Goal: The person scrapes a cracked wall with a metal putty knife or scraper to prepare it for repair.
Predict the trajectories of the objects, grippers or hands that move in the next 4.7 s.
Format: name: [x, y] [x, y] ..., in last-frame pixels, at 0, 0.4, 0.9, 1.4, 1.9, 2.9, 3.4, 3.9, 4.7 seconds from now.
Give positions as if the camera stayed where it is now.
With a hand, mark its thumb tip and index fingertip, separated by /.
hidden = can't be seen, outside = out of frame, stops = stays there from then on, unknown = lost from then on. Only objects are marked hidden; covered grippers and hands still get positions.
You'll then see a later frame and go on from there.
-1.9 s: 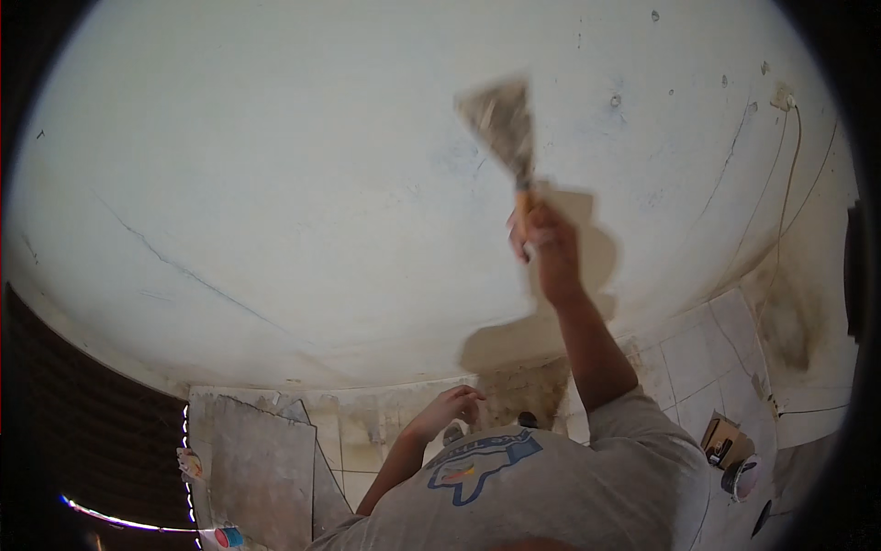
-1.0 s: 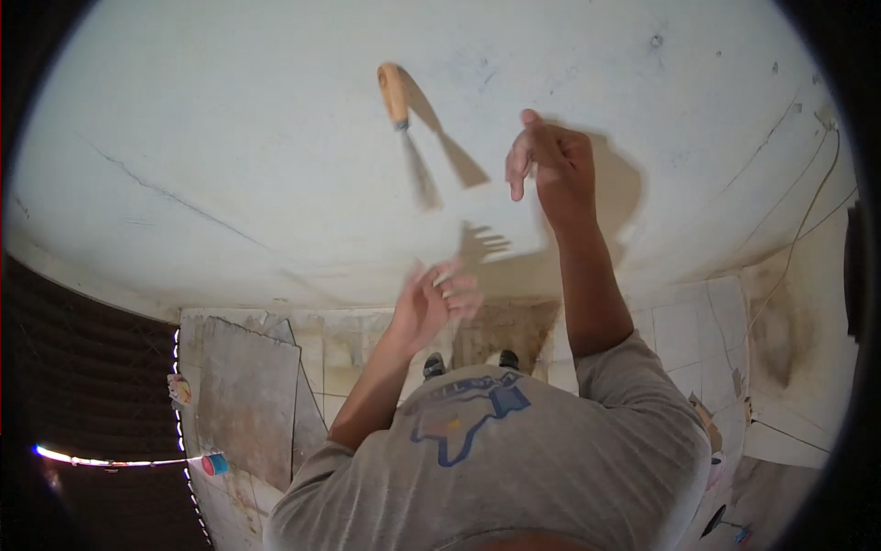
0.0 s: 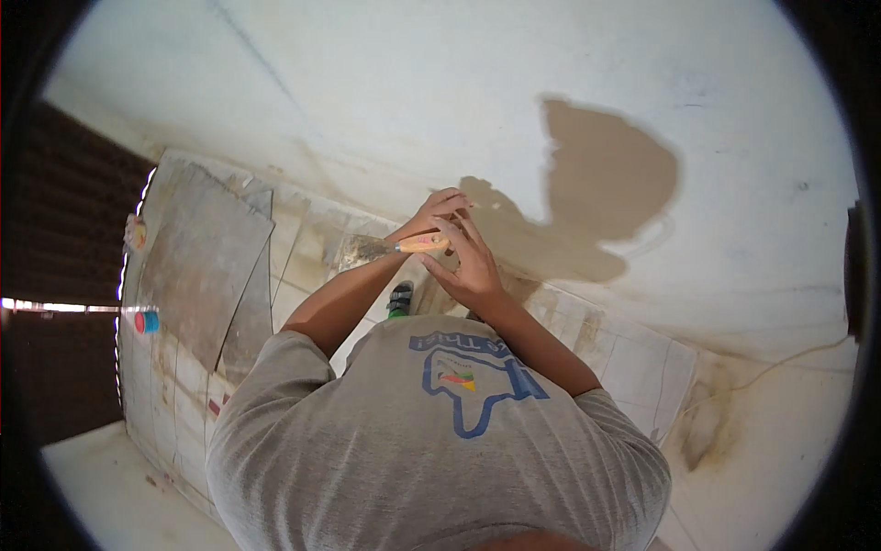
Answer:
metal putty knife with wooden handle: [391, 249] [415, 262] [540, 292] [803, 106] [547, 300] [556, 224] [547, 302] [591, 266] hidden
left hand: [466, 212]/[470, 207] [470, 252]/[472, 231] [461, 305]/[457, 290] [477, 305]/[486, 294] [479, 307]/[476, 312] [485, 326]/[487, 322] [455, 316]/[461, 322] [446, 352]/[443, 349] [473, 321]/[474, 323]
right hand: [429, 262]/[440, 222] [439, 297]/[453, 289] [529, 304]/[528, 302] [775, 130]/[753, 112] [535, 310]/[540, 313] [542, 239]/[537, 244] [535, 318]/[528, 319] [591, 282]/[574, 289] [538, 312]/[538, 321]

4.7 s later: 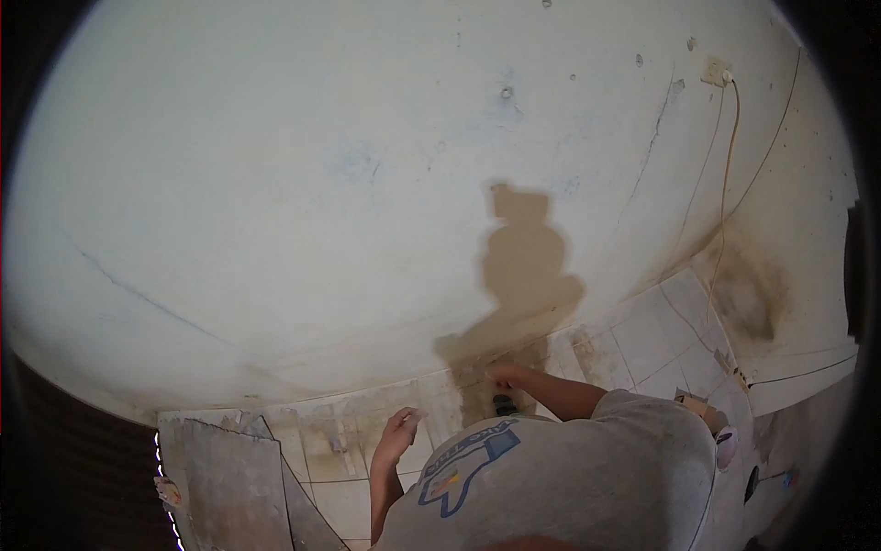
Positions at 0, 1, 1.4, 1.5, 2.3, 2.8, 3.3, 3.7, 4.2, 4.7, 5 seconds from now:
metal putty knife with wooden handle: hidden [524, 337] [508, 344] [502, 314] [526, 103] [523, 128] [521, 145] [539, 111] [527, 354] [538, 195] [539, 159]
left hand: [433, 409]/[438, 409] [513, 310]/[506, 313] [489, 299]/[482, 292] [471, 302]/[466, 298] [460, 344]/[456, 330] [419, 353]/[426, 357] [445, 328]/[449, 330] [445, 347]/[448, 351] [445, 353]/[447, 353] [449, 352]/[454, 354] [434, 343]/[440, 347]
right hand: [503, 365]/[510, 371] [536, 352]/[537, 347] [515, 353]/[515, 355] [506, 326]/[504, 329] [520, 129]/[509, 149] [527, 367]/[523, 377] [506, 182]/[532, 167] [548, 144]/[531, 154] [526, 366]/[528, 361] [522, 220]/[531, 203] [529, 181]/[534, 167]

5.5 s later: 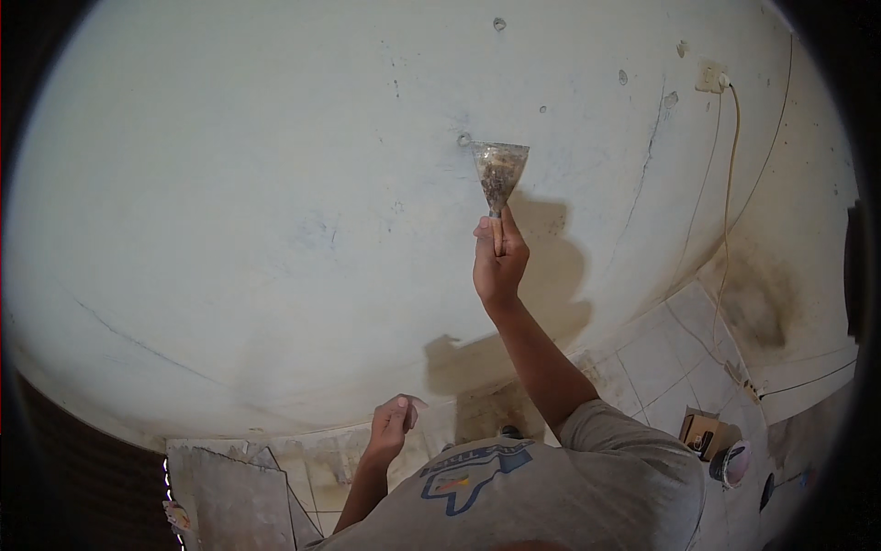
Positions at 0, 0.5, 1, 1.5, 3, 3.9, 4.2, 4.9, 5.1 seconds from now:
metal putty knife with wooden handle: [497, 200] [460, 351] [505, 414] [530, 235] [497, 340] [532, 246] [483, 300] [504, 238] [388, 222]
left hand: [404, 398]/[423, 408] [400, 390]/[405, 382] [429, 406]/[432, 405] [430, 411]/[435, 408] [511, 348]/[496, 337] [453, 388]/[427, 389] [463, 383]/[438, 377] [467, 355]/[448, 350] [478, 352]/[461, 345]
right hand: [485, 220]/[488, 204] [485, 354]/[481, 352] [515, 420]/[514, 412] [544, 258]/[544, 242] [592, 331]/[580, 332] [543, 272]/[547, 270] [465, 306]/[487, 296] [607, 227]/[566, 254] [390, 239]/[397, 246]

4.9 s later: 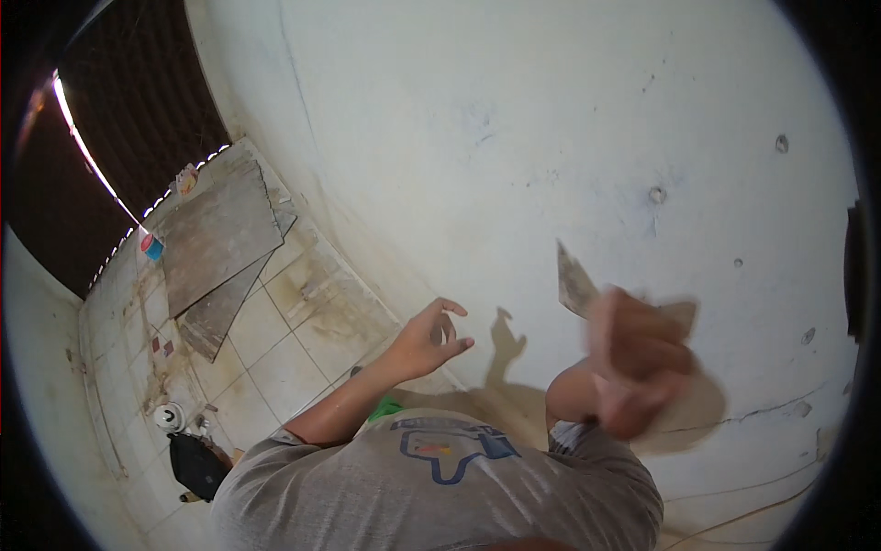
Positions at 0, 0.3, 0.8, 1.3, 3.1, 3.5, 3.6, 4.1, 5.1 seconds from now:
metal putty knife with wooden handle: [592, 306] [542, 181] [456, 149] [465, 130] [376, 110] [350, 92] [342, 87] [327, 77] [319, 166]
left hand: [466, 339]/[461, 318] [473, 347]/[473, 327] [412, 338]/[421, 332] [356, 323]/[383, 316] [274, 239]/[284, 247] [269, 256]/[276, 263] [258, 255]/[264, 263] [259, 185]/[262, 183] [287, 130]/[285, 136]
right hand: [657, 422]/[607, 388] [527, 193]/[527, 206] [457, 166]/[465, 179] [437, 166]/[451, 179] [393, 152]/[387, 155] [373, 230]/[383, 235] [340, 251]/[358, 250] [308, 122]/[311, 122] [323, 164]/[321, 165]

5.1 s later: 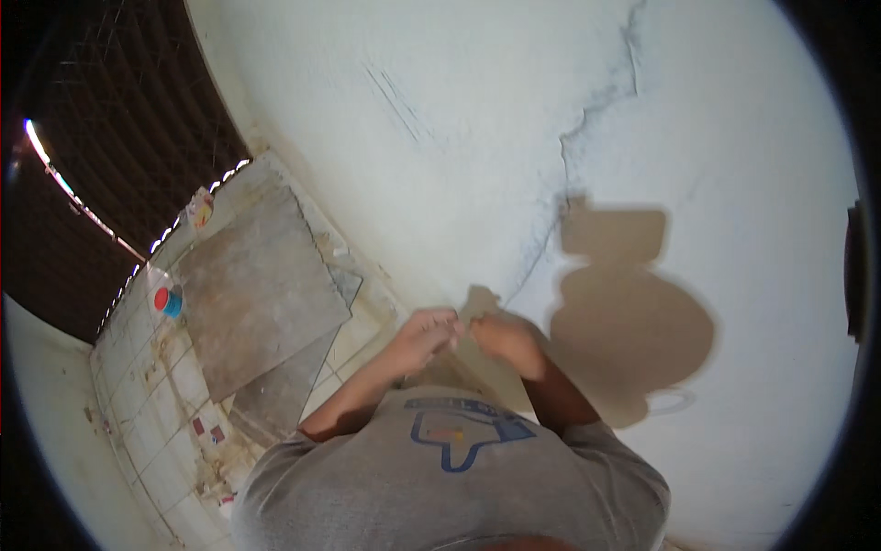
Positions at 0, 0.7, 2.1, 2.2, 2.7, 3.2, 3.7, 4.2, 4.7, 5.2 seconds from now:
metal putty knife with wooden handle: [468, 328] [469, 232] [418, 468] [398, 490] [416, 547] outside outside [651, 538] [732, 524] hidden
left hand: [457, 328]/[454, 339] [427, 359]/[426, 363] [403, 459]/[413, 458] [393, 481]/[400, 481] [411, 547]/[416, 545] outside outside [662, 529]/[671, 523] [674, 536]/[682, 532] [647, 525]/[639, 530]
right hand: [474, 326]/[469, 325] [481, 270]/[480, 276] [414, 476]/[432, 473] [398, 496]/[414, 492] [402, 546]/[419, 537] outside outside [645, 547]/[647, 538] [723, 529]/[736, 526] unknown

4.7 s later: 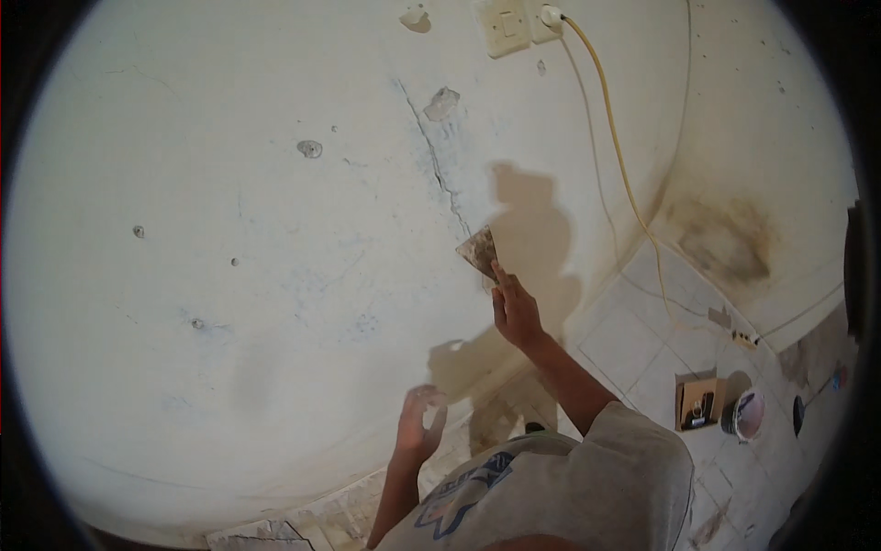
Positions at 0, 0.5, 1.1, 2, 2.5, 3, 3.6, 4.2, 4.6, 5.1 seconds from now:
metal putty knife with wooden handle: [491, 269] [452, 66] [520, 419] [286, 335] [263, 328] [257, 336] [263, 335] [432, 493] [431, 418] [375, 313]
left hand: [439, 409]/[438, 397] [427, 431]/[448, 431] [436, 420]/[453, 423] [405, 463]/[413, 462] [355, 467]/[363, 468] [361, 473]/[370, 475] [343, 485]/[351, 486] [418, 480]/[436, 482] [457, 416]/[433, 402] [345, 325]/[358, 300]
right hand: [497, 286]/[498, 257] [463, 93]/[449, 60] [531, 430]/[518, 418] [280, 365]/[273, 325] [267, 344]/[273, 342] [261, 353]/[265, 333] [267, 332]/[257, 343] [440, 489]/[438, 484] [449, 428]/[441, 425] [565, 150]/[560, 164]

